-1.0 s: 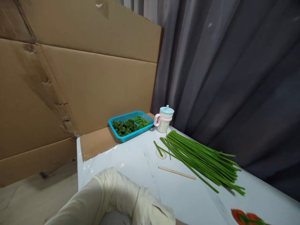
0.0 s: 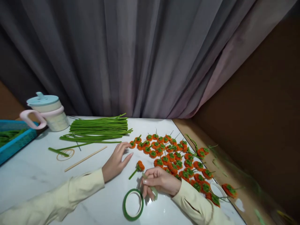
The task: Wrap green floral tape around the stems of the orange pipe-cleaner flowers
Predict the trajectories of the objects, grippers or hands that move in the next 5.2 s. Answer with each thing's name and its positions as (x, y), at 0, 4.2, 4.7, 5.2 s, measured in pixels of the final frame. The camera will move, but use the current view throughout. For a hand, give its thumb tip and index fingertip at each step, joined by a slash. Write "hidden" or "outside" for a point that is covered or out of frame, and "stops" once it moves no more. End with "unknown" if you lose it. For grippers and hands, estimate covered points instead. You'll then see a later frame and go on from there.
strip of green floral tape: (153, 190) (152, 200) (152, 200) (155, 201)
right hand: (147, 181)/(145, 186) (143, 186)/(140, 189) (143, 187)/(139, 189) (144, 189)/(142, 191)

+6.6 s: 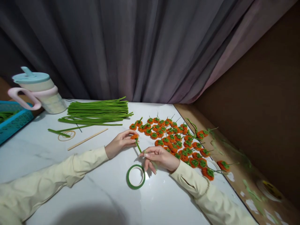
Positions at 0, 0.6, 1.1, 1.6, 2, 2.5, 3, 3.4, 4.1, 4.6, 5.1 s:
orange pipe-cleaner flower with green stem: (135, 139) (138, 143) (139, 148) (141, 152) (141, 152) (142, 152) (141, 152) (141, 153) (141, 156) (139, 159) (138, 162)
left hand: (138, 140)/(138, 135) (142, 149)/(137, 139) (140, 155)/(140, 147) (137, 152)/(143, 149) (136, 153)/(143, 148) (137, 152)/(144, 149) (136, 152)/(145, 149) (137, 153)/(144, 151) (138, 154)/(142, 155) (137, 164)/(140, 157) (135, 167)/(139, 161)
right hand: (147, 154)/(140, 158) (150, 144)/(144, 143) (147, 146)/(141, 152) (145, 148)/(145, 157) (145, 149)/(145, 158) (145, 149)/(146, 156) (145, 151)/(146, 154) (145, 150)/(147, 153) (146, 155)/(146, 152) (148, 159)/(144, 160) (146, 166)/(143, 164)

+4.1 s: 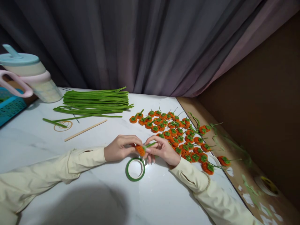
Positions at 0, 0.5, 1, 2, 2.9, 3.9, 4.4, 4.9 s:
orange pipe-cleaner flower with green stem: (141, 150) (139, 153) (137, 156) (139, 151) stops
strip of green floral tape: (147, 154) (147, 156) hidden hidden (149, 153) (153, 157) stops
left hand: (138, 148)/(143, 149) (137, 158)/(140, 151) (135, 161)/(139, 154) (136, 152)/(141, 152) (136, 146)/(143, 148) stops
right hand: (147, 149)/(146, 146) (149, 153)/(144, 154) (147, 160)/(143, 157) (147, 159)/(142, 160) (147, 149)/(146, 149) stops

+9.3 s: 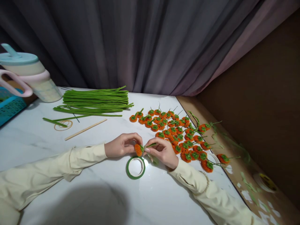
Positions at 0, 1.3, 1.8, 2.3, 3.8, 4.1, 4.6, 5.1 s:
left hand: (140, 149)/(141, 146) (139, 148)/(142, 147) (138, 149)/(141, 147) (137, 148)/(141, 145) (135, 147)/(146, 148) stops
right hand: (146, 151)/(147, 148) (144, 150)/(145, 149) (145, 150)/(144, 151) (148, 150)/(146, 148) (146, 146)/(146, 138) (147, 146)/(147, 143) (147, 146)/(145, 147) (148, 146)/(145, 147)

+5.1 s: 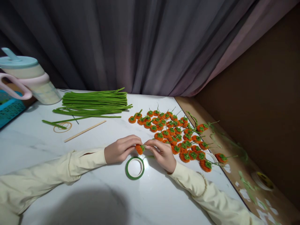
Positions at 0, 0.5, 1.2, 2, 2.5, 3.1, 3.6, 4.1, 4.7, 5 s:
right hand: (147, 146)/(144, 147) (146, 147)/(144, 145) (145, 148)/(145, 147) (144, 151)/(146, 150) (144, 150)/(145, 148) (147, 152)/(143, 153) (147, 154)/(141, 152) (149, 154)/(141, 148) (146, 151)/(142, 149) (144, 149)/(145, 148)

